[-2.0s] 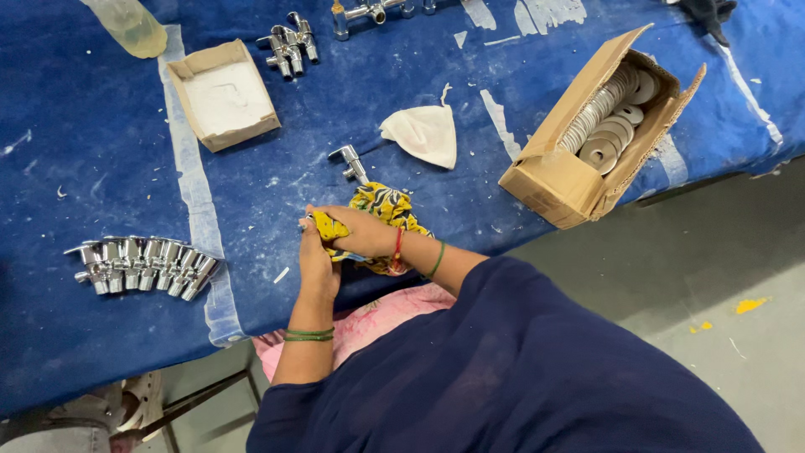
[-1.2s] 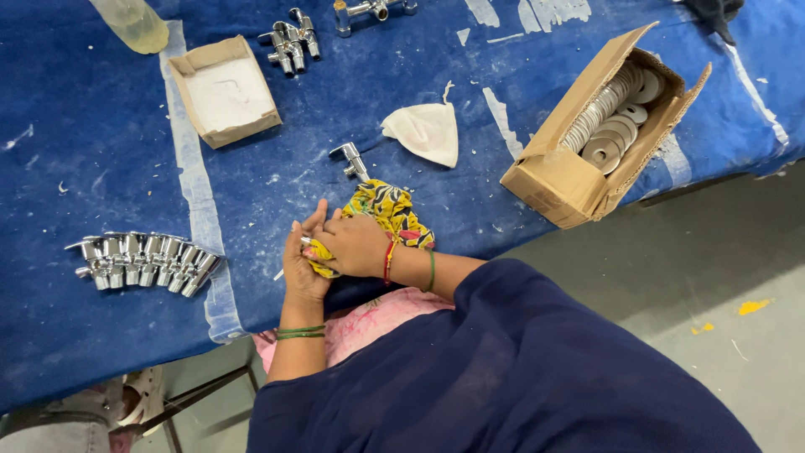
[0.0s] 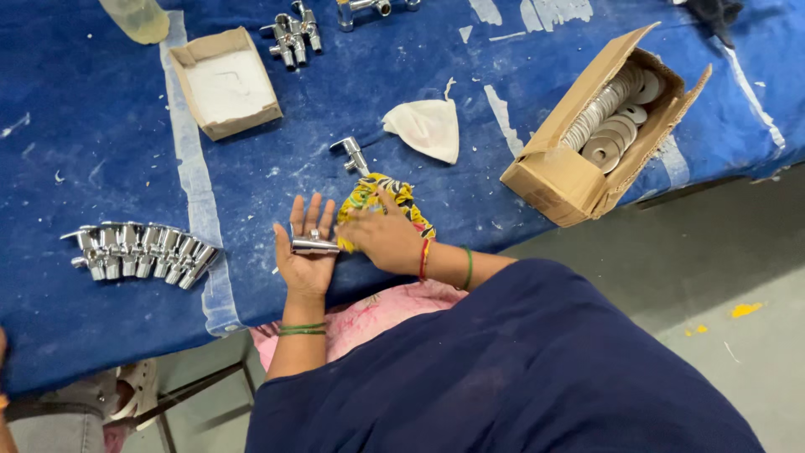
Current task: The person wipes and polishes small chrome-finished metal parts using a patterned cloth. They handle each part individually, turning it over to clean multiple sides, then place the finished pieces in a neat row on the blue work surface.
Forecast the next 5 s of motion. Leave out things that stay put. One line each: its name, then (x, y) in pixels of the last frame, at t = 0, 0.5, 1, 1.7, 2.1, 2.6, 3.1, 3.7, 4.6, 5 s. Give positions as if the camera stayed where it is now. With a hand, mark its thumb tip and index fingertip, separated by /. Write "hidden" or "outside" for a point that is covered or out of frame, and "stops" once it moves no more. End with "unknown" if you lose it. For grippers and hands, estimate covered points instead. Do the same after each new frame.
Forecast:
yellow patterned cloth: (380, 204) (381, 216) (388, 211) (386, 210) (386, 209) (382, 202) (381, 206) (384, 227) (385, 212) (387, 211)
chrome angle valve: (314, 244) (316, 243) (317, 242) (310, 243) (313, 244) (319, 214) (326, 214) (332, 210) (337, 216) (336, 216)
left hand: (272, 228)/(300, 199) (264, 233)/(303, 201) (301, 228)/(295, 200) (270, 241)/(286, 202) (275, 241)/(289, 201) (325, 225)/(325, 211) (333, 228)/(336, 217) (338, 227)/(340, 218) (338, 226)/(341, 210) (338, 224)/(344, 211)
right hand: (361, 242)/(338, 231) (297, 296)/(276, 243) (337, 248)/(317, 231) (320, 259)/(321, 240) (316, 259)/(328, 244) (328, 228)/(345, 229) (333, 223)/(346, 234) (345, 215)/(348, 228) (347, 227)/(359, 237) (347, 227)/(357, 238)

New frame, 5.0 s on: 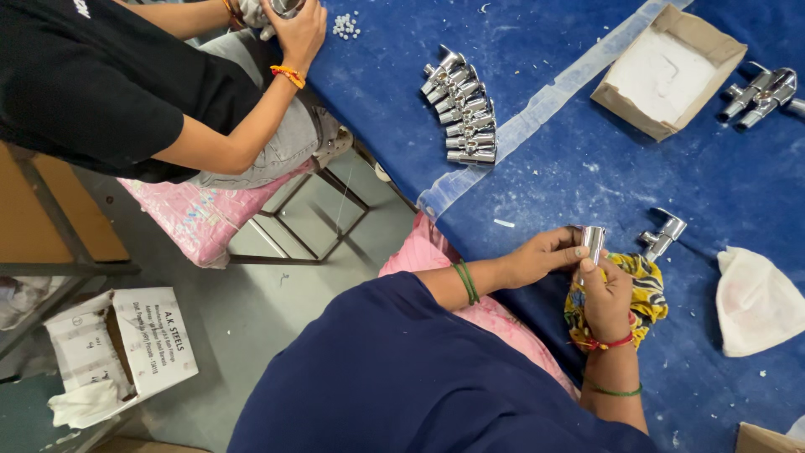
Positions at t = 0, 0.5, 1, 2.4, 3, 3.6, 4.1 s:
left hand: (583, 250)/(597, 248) (581, 250)/(598, 246) (582, 248)/(599, 245) (571, 236)/(591, 242) stops
right hand: (587, 261)/(576, 274) (586, 259)/(576, 273) (585, 259)/(575, 269) (570, 260)/(563, 270) stops

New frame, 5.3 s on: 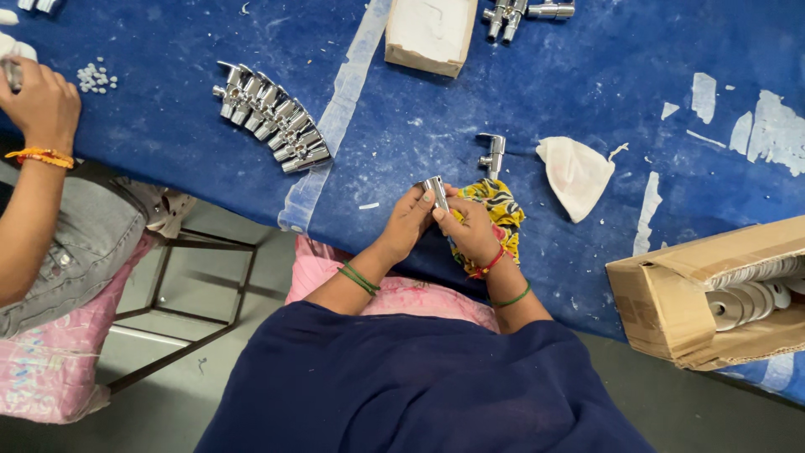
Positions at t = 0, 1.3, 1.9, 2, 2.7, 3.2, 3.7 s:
chrome angle valve: (436, 194) (362, 172) (326, 176) (326, 175) (314, 171) stops
left hand: (428, 191)/(447, 187) (382, 186)/(362, 163) (333, 188)/(323, 163) (336, 189)/(324, 163) (394, 186)/(393, 173) (428, 199)/(429, 192) (430, 206)/(429, 196)
right hand: (437, 210)/(436, 219) (418, 218)/(431, 217) (418, 217)/(432, 217) (419, 218)/(433, 217) (420, 213)/(432, 214) (426, 213)/(433, 209) (593, 200)/(594, 190)

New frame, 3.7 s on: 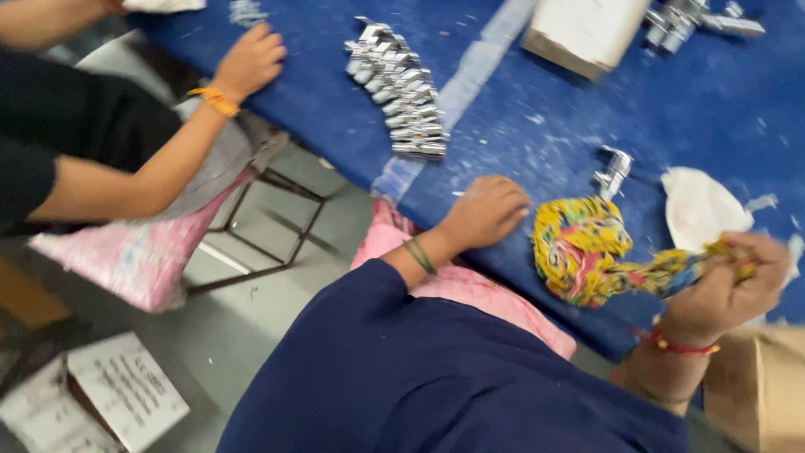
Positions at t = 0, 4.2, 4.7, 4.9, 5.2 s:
yellow patterned cloth: (604, 255) (631, 207) stops
left hand: (524, 215)/(526, 204) (507, 241)/(516, 223) stops

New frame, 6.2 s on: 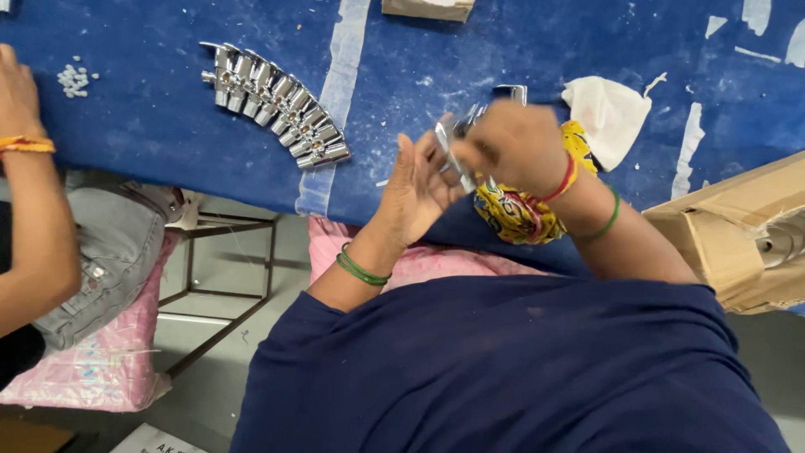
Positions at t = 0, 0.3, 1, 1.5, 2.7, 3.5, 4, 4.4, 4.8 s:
yellow patterned cloth: (526, 209) (526, 209) (526, 209) (526, 209) (526, 209) (562, 162) (551, 158) (528, 176) (501, 162)
bunch of chrome angle valves: (463, 148) (454, 176) (457, 175) (434, 164) (468, 95) stops
chrome angle valve: hidden hidden (430, 189) (412, 177) (426, 94) (398, 103) (482, 167) (458, 179) (463, 157)
left hand: (406, 144)/(450, 125) (406, 142)/(456, 124) (390, 142)/(454, 129) (384, 134)/(435, 126) (421, 93)/(420, 73) (410, 111)/(391, 89) (471, 153)/(500, 144) (437, 144)/(465, 143) (466, 158)/(483, 134)
right hand: (461, 140)/(482, 136) (451, 187)/(458, 156) (565, 123)/(554, 120) (456, 180)/(449, 154) (488, 116)/(493, 94) (548, 175)/(555, 172) (495, 185)/(507, 164) (509, 164)/(509, 155) (486, 181)/(476, 155)

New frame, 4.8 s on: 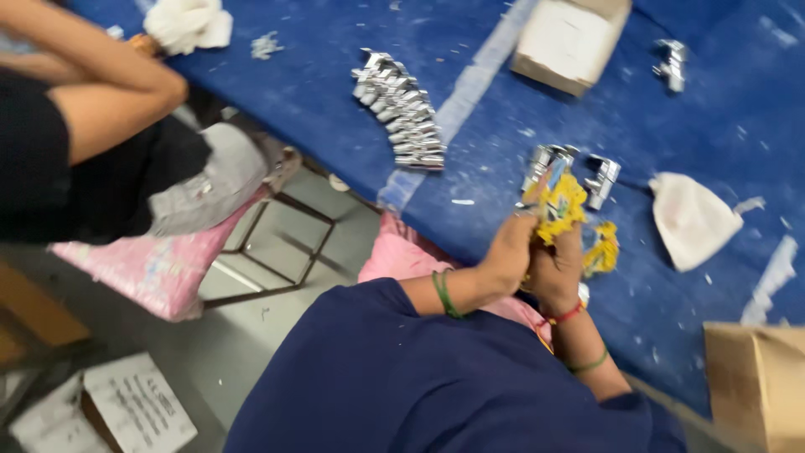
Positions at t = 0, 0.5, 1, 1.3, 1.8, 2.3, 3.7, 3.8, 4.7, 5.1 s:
yellow patterned cloth: (569, 214) (570, 226) (576, 235) (574, 241) (581, 259) (560, 257) (569, 236) (566, 238) (554, 234) (556, 237)
chrome angle valve: (528, 211) (539, 244) (519, 219) (520, 218) (512, 221) (514, 210) (533, 277) (525, 285) (533, 277) (537, 273)
left hand: (532, 212)/(552, 199) (519, 203)/(549, 215) (522, 217)/(531, 195) (521, 211)/(539, 196) (490, 204)/(536, 210) (509, 210)/(527, 199) (536, 286)/(547, 271) (536, 288)/(546, 272) (540, 284)/(557, 260) (551, 291)/(544, 275)
right hand: (542, 238)/(542, 212) (558, 213)/(546, 204) (545, 220)/(546, 214) (549, 219)/(534, 206) (514, 246)/(515, 237) (508, 240)/(519, 233) (542, 227)/(550, 226) (536, 243)/(544, 236) (501, 260)/(512, 246) (556, 231)/(552, 234)

